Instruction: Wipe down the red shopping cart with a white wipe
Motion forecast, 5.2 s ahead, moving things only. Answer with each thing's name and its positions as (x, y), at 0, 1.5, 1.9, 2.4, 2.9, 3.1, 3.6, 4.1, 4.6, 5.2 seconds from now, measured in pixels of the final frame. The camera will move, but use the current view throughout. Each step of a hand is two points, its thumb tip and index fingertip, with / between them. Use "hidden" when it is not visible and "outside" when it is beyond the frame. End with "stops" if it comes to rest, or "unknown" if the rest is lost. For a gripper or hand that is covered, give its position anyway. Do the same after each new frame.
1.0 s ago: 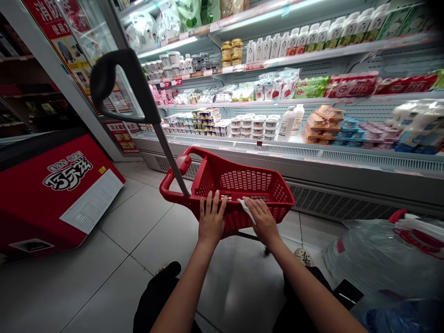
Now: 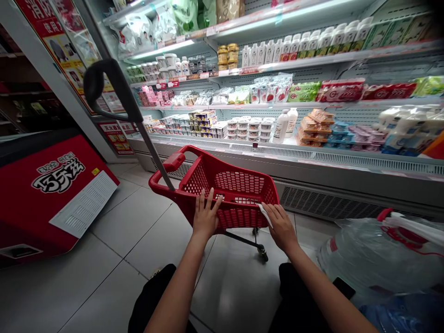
red shopping cart: (219, 194) (210, 198) (209, 198) (212, 199) (210, 201) (210, 201) (210, 204) (210, 207) (211, 203) (212, 203)
white wipe: (265, 214) (234, 229) (244, 219) (232, 234) (239, 212) (236, 221) (228, 204) (222, 213) (243, 189) (241, 191)
left hand: (213, 216)/(222, 196) (211, 216)/(201, 202) (218, 223)/(207, 207) (214, 229)/(209, 209) (207, 232)/(206, 212) (201, 231)/(199, 211) (202, 225)/(191, 206) (199, 230)/(190, 210) (209, 228)/(201, 207) (225, 224)/(218, 202)
right hand: (268, 219)/(262, 203) (241, 243)/(228, 228) (255, 234)/(241, 224) (248, 247)/(232, 238) (244, 223)/(235, 219) (242, 235)/(232, 231) (237, 217)/(224, 211) (234, 226)/(219, 218) (253, 202)/(238, 194) (256, 203)/(240, 196)

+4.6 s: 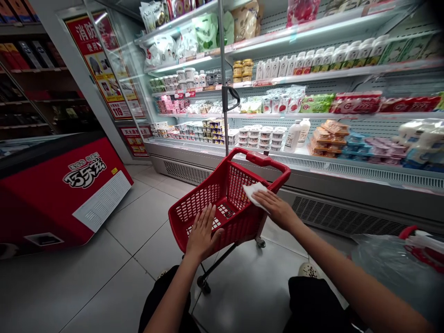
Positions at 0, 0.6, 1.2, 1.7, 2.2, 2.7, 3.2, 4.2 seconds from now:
white wipe: (255, 193) (253, 195) (265, 191) (283, 183) (262, 195) (269, 191) (276, 172) (261, 195)
left hand: (221, 229)/(214, 208) (236, 226)/(230, 205) (239, 220)/(232, 200) (243, 222)/(242, 202) (257, 206)/(250, 186) (249, 209)/(246, 188) (249, 208)/(248, 187) (251, 211)/(249, 190)
right hand: (264, 207)/(250, 198) (268, 209)/(252, 201) (278, 204)/(262, 194) (294, 193)/(278, 185) (261, 196)/(262, 195) (269, 193)/(265, 196) (283, 185)/(269, 181) (265, 196)/(264, 198)

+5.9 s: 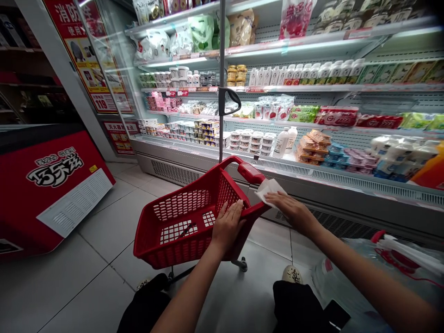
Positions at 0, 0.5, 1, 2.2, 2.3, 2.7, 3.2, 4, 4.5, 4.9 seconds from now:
red shopping cart: (201, 216) (201, 216) (200, 217) (198, 209) (197, 208) (196, 210) (196, 211) stops
white wipe: (269, 191) (268, 191) (274, 191) (260, 192) (254, 197) (250, 190) (236, 207) (254, 180) (250, 203) (250, 193)
left hand: (244, 218)/(244, 202) (244, 220)/(243, 203) (245, 222)/(244, 204) (238, 212)/(238, 194) (238, 208)/(235, 191) (233, 212)/(235, 198) (242, 212)/(235, 194) (237, 214)/(231, 194) (233, 220)/(234, 203) (234, 221)/(236, 205)
right hand: (282, 205)/(266, 200) (276, 206)/(260, 201) (281, 209)/(264, 200) (267, 207)/(253, 200) (263, 212)/(248, 206) (262, 200)/(251, 199) (246, 209)/(238, 206) (269, 188)/(258, 179) (264, 213)/(252, 208) (263, 204)/(251, 199)

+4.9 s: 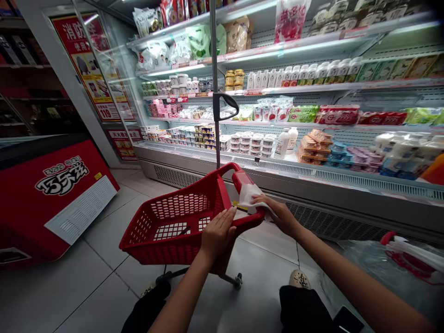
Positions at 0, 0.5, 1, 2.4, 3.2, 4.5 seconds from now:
red shopping cart: (194, 220) (197, 213) (203, 205) (208, 203) (215, 200) (208, 202)
white wipe: (250, 197) (240, 203) (242, 180) (228, 194) (230, 194) (269, 209)
left hand: (235, 227)/(237, 210) (209, 224)/(219, 209) (232, 214)/(229, 198) (220, 211)/(217, 189) (221, 210)/(219, 186) (225, 210)/(220, 190)
right hand: (264, 208)/(252, 204) (258, 220)/(243, 215) (249, 192)/(238, 180) (235, 210)/(222, 198) (237, 211)/(224, 201) (279, 203)/(270, 198)

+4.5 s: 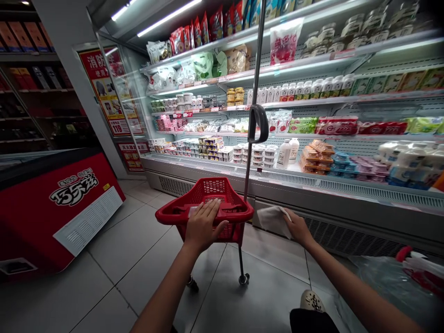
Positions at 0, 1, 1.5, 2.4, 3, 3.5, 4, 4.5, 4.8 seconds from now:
white wipe: (273, 220) (243, 207) (250, 215) (241, 216) (251, 216) (268, 191) (253, 208) (242, 222) (239, 227)
left hand: (228, 221)/(223, 200) (237, 224)/(229, 199) (240, 227)/(233, 200) (239, 221)/(233, 197) (243, 223)/(237, 198) (243, 218)/(237, 194) (247, 225)/(238, 198) (229, 235)/(226, 208) (213, 224)/(215, 201)
right hand: (283, 214)/(274, 208) (249, 217)/(244, 218) (260, 221)/(246, 219) (247, 222)/(239, 218) (256, 220)/(249, 220) (276, 206)/(267, 195) (268, 218)/(254, 213) (258, 231)/(246, 223) (252, 256)/(246, 238)

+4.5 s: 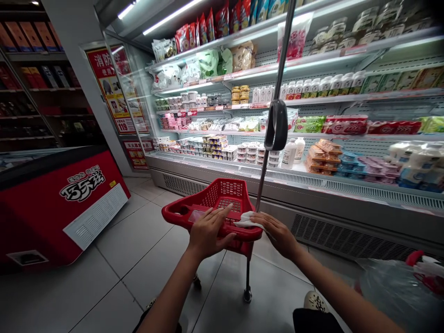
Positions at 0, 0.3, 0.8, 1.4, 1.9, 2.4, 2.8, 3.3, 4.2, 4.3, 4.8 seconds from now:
red shopping cart: (219, 216) (220, 218) (229, 218) (239, 219) (247, 222) (255, 226) (259, 228) (257, 226) (245, 218) stops
white wipe: (248, 220) (244, 225) (261, 221) (229, 223) (223, 223) (233, 224) (249, 225) (239, 229) (259, 226) (249, 225) (250, 225)
left hand: (235, 233)/(232, 205) (219, 221)/(221, 199) (223, 226)/(225, 202) (215, 220)/(219, 199) (226, 229)/(214, 199) (229, 236)/(218, 202) (227, 235)/(217, 200) (224, 232)/(214, 198) (214, 227)/(209, 204) stops
right hand: (263, 230)/(251, 221) (257, 254)/(252, 236) (260, 243)/(261, 225) (242, 223)/(240, 230) (236, 227)/(227, 230) (247, 226)/(239, 228) (258, 223)/(249, 224) (252, 244)/(240, 230) (254, 237)/(248, 221) (245, 236)/(239, 219) (249, 238)/(242, 220)

